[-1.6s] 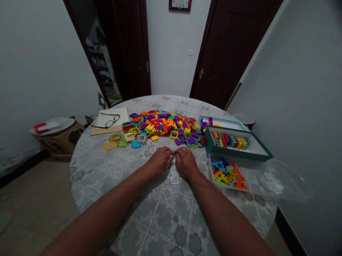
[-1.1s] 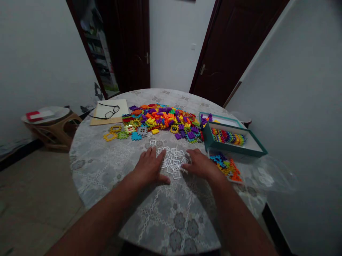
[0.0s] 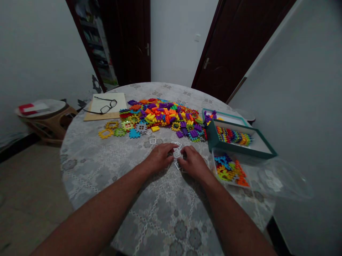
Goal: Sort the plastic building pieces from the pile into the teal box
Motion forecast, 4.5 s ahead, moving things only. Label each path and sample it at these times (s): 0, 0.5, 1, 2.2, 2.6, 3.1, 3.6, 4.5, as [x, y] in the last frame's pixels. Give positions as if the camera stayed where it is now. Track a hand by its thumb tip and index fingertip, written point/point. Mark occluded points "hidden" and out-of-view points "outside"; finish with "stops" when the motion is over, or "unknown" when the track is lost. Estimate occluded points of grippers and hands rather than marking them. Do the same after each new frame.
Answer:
bunch of white square pieces: [177, 153] [176, 152] [174, 157] [175, 154] [175, 156] [174, 156] [176, 157] [235, 148]
left hand: [171, 158]/[179, 147] [173, 158]/[180, 148] [162, 170]/[166, 160] [169, 161]/[173, 154] [168, 160]/[169, 157] [168, 158]/[171, 154] [170, 158]/[172, 157] [158, 143]/[160, 138]
right hand: [181, 158]/[181, 155] [179, 158]/[176, 157] [184, 158]/[181, 157] [180, 160]/[178, 158] [179, 161]/[177, 159] [180, 161]/[176, 158] [180, 161]/[176, 157] [235, 151]/[234, 149]

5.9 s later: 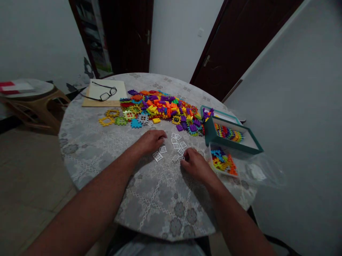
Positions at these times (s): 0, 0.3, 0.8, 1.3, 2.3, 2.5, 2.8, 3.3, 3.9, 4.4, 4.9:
stack of white square pieces: [182, 156] [182, 154] [176, 160] [162, 151] [159, 156] [158, 157] [167, 152] [177, 141] [263, 146] [256, 171] [256, 171]
left hand: [163, 140]/[167, 140] [163, 138]/[168, 139] [162, 140]/[167, 140] [158, 132]/[162, 133] [158, 133]/[162, 133] [159, 133]/[162, 133] [162, 136]/[164, 135] [172, 142]/[173, 142] [173, 143]/[172, 142] [170, 141]/[169, 141] [169, 147]/[172, 144]
right hand: [184, 161]/[185, 159] [185, 157]/[184, 156] [176, 163]/[176, 160] [165, 154]/[162, 145] [158, 161]/[158, 155] [158, 161]/[157, 156] [163, 155]/[161, 151] [174, 143]/[174, 140] [261, 146]/[257, 142] [271, 159]/[265, 152] [181, 151]/[183, 145]

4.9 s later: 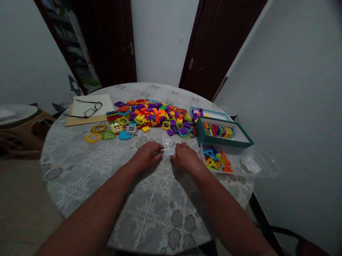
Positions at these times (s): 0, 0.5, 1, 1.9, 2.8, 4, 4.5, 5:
stack of white square pieces: [168, 147] [168, 151] [169, 155] [174, 158] [168, 151] [169, 143] stops
left hand: [161, 155]/[164, 151] [165, 162]/[166, 153] [165, 160]/[165, 155] [162, 152]/[162, 154] stops
right hand: [173, 157]/[176, 150] [172, 154]/[172, 151] [173, 160]/[171, 157] [173, 162]/[172, 159] [169, 155]/[168, 153] [171, 146]/[170, 141] [170, 147]/[166, 142] [169, 145]/[164, 141]

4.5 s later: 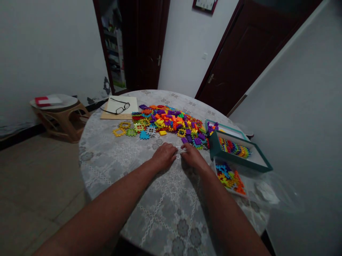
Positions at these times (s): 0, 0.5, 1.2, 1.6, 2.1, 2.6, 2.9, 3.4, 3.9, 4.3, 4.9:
stack of white square pieces: [182, 150] [180, 149] [179, 153] [179, 154] [179, 154] [178, 152] [181, 150] [185, 150] [176, 155] [175, 154] [175, 153]
left hand: [174, 157]/[176, 154] [174, 157]/[175, 154] [174, 156]/[175, 155] [174, 158]/[175, 156] [162, 146]/[162, 139] [165, 145]/[161, 138] [168, 151]/[167, 146] [170, 158]/[172, 151] [171, 158]/[171, 153] [171, 158]/[172, 153] [171, 157]/[174, 152]
right hand: [183, 154]/[180, 148] [182, 152]/[177, 147] [181, 157]/[178, 155] [181, 159]/[179, 156] [179, 155]/[177, 154] [178, 155]/[177, 153] [181, 152]/[179, 151] [183, 154]/[181, 152] [178, 160]/[176, 157] [177, 160]/[175, 159] [175, 154]/[174, 156]

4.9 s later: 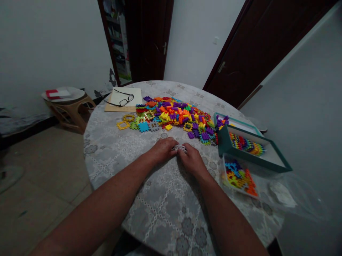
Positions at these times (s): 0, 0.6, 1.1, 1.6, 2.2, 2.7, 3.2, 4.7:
stack of white square pieces: [180, 148] [183, 150] [182, 147] [183, 146] [186, 143] [187, 147] [185, 147] [290, 192]
left hand: [176, 153]/[179, 147] [175, 146]/[176, 148] [178, 144]/[181, 144] [174, 147]/[185, 137] [179, 152]/[185, 136] [177, 153]/[177, 151] [176, 150]/[180, 143] unknown
right hand: [180, 150]/[179, 151] [184, 151]/[183, 153] [183, 148]/[181, 148] [181, 148]/[181, 149] [186, 145]/[185, 145] [189, 150]/[189, 152] [188, 149]/[187, 151] [302, 188]/[300, 183]

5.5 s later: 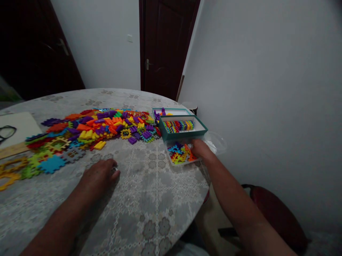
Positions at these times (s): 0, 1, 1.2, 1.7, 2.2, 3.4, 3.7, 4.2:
single white square piece: [115, 169] [127, 169] [134, 176] [139, 188] [214, 141] hidden hidden hidden
yellow and green gear pieces: [15, 171] [15, 171] [15, 171] [15, 171] [15, 171] [19, 182] [25, 178] [45, 180]
left hand: [117, 171]/[116, 168] [131, 171]/[128, 170] [136, 175]/[131, 177] [141, 181]/[137, 184] [128, 167]/[125, 170] [20, 160]/[20, 149] [37, 152]/[38, 142] [60, 156]/[59, 147]
right hand: [194, 147]/[192, 146] [208, 137]/[205, 134] [169, 163]/[164, 159] [144, 193]/[140, 194] [213, 144]/[213, 139] [110, 196]/[99, 199] [111, 195]/[99, 198] [114, 189]/[100, 190]

